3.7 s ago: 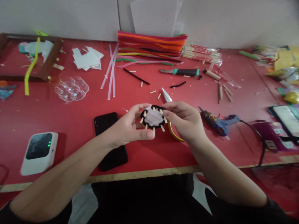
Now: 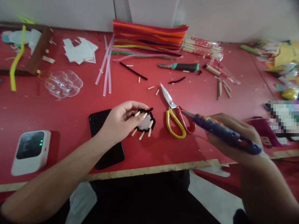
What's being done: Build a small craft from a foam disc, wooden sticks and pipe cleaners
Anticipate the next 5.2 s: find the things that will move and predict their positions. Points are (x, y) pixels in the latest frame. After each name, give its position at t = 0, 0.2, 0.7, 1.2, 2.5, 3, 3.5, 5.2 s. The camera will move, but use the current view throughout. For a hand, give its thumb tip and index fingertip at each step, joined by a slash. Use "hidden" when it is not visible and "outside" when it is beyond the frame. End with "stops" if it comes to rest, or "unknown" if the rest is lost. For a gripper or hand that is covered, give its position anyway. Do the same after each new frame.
foam disc craft with wooden sticks and black trim: (144, 121) (145, 125) (145, 127) (145, 127) (142, 124) (141, 123) (145, 128) (145, 130)
blue hot glue gun: (207, 131) (200, 141) (190, 140) (192, 142) (186, 132) (185, 121) (196, 134) hidden
left hand: (145, 115)/(146, 110) (147, 118)/(147, 114) (148, 122)/(148, 117) (148, 124)/(149, 118) (145, 119)/(145, 114) (144, 116)/(141, 112) (148, 122)/(145, 118) (148, 124)/(148, 118)

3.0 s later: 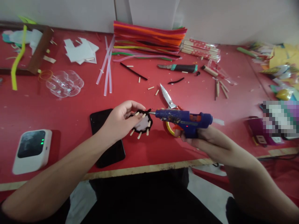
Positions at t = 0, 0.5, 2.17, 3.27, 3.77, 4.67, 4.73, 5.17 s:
foam disc craft with wooden sticks and black trim: (142, 122) (146, 127) (146, 129) (146, 129) (147, 129) (146, 122) stops
blue hot glue gun: (185, 119) (196, 131) hidden (201, 135) (208, 123) (215, 115) stops
left hand: (145, 116)/(142, 111) (149, 121)/(145, 117) (148, 122)/(149, 117) (149, 120)/(150, 117) (150, 120)/(153, 117) (149, 116)/(146, 111) stops
right hand: (187, 138)/(178, 135) (190, 138)/(186, 134) unknown

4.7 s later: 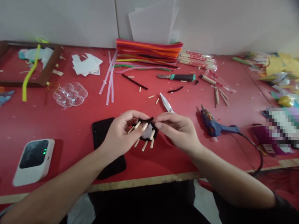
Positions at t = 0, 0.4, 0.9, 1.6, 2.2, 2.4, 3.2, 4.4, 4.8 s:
foam disc craft with wooden sticks and black trim: (146, 130) (148, 131) (148, 132) (148, 133) (149, 137) (150, 137) (152, 145) (151, 137) (152, 140)
left hand: (149, 125)/(147, 120) (149, 125)/(148, 121) (148, 124)/(148, 120) (148, 126)/(148, 121) (152, 129)/(151, 126) (151, 130)/(150, 124) (155, 137)/(156, 131) (148, 134)/(157, 134) (149, 135)/(158, 135)
right hand: (156, 125)/(155, 122) (160, 128)/(156, 122) (158, 140)/(153, 125) (164, 129)/(165, 124) (194, 103)/(191, 120) (175, 111)/(177, 111) (161, 132)/(159, 132) (160, 135)/(161, 133) (159, 138)/(158, 133)

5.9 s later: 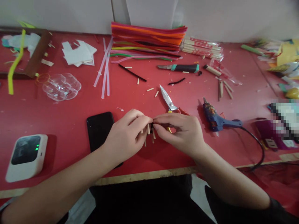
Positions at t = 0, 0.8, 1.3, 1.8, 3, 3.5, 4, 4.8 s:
foam disc craft with wooden sticks and black trim: (149, 129) (148, 123) (150, 123) (150, 128) (147, 137) (147, 137) (147, 140) (149, 150)
left hand: (144, 126)/(151, 123) (148, 128)/(153, 112) (149, 126)/(147, 111) (148, 117)/(149, 116) (152, 130)/(152, 123) (151, 127)/(151, 122) (149, 134)/(151, 123) (152, 141)/(155, 133)
right hand: (156, 124)/(152, 125) (160, 117)/(153, 113) (159, 120)/(154, 109) (157, 121)/(151, 118) (153, 133)/(150, 132) (151, 131)/(150, 131) (155, 134)/(149, 131) (157, 142)/(156, 143)

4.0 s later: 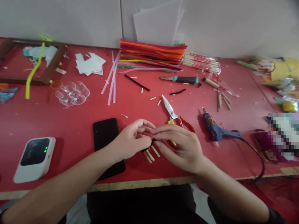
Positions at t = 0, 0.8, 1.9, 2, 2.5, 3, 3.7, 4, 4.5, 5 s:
foam disc craft with wooden sticks and black trim: (149, 147) (151, 157) (148, 130) (149, 131) (150, 142) (154, 123) (146, 124) (147, 126) stops
left hand: (151, 142)/(153, 130) (154, 149)/(156, 141) (143, 122)/(152, 118) (143, 122)/(153, 118) (151, 128)/(154, 135) (143, 110)/(149, 114) (149, 131)/(148, 113) (149, 134)/(150, 115) (151, 137)/(152, 117) (152, 131)/(149, 115)
right hand: (157, 141)/(152, 138) (158, 150)/(158, 150) (189, 104)/(184, 108) (193, 102)/(188, 110) (157, 134)/(157, 131) (163, 122)/(166, 121) (153, 132)/(154, 123) (154, 135)/(156, 125) (154, 139)/(158, 129) (157, 134)/(156, 127)

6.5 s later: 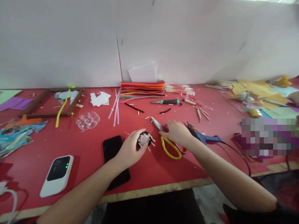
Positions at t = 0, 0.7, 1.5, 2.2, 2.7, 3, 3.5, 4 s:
scissors with yellow and red handles: (164, 133) (161, 115) (164, 114) (164, 114) (164, 114) (164, 114) (165, 112) (165, 130)
long black pipe cleaner piece: (135, 108) (135, 108) (132, 105) (143, 133) (143, 132) (141, 124) (134, 121) (134, 124)
left hand: (147, 142)/(146, 131) (142, 136)/(145, 129) (131, 128)/(131, 124) (143, 133)/(144, 130) (140, 130)/(141, 131) (139, 126)/(139, 125) (136, 118)/(134, 119) (135, 121)/(133, 123)
right hand: (161, 132)/(164, 131) (159, 116)/(159, 113) (142, 110)/(143, 108) (150, 134)/(150, 134) (155, 129)/(154, 127) (175, 119)/(171, 117) (167, 118)/(173, 119) (160, 136)/(171, 138)

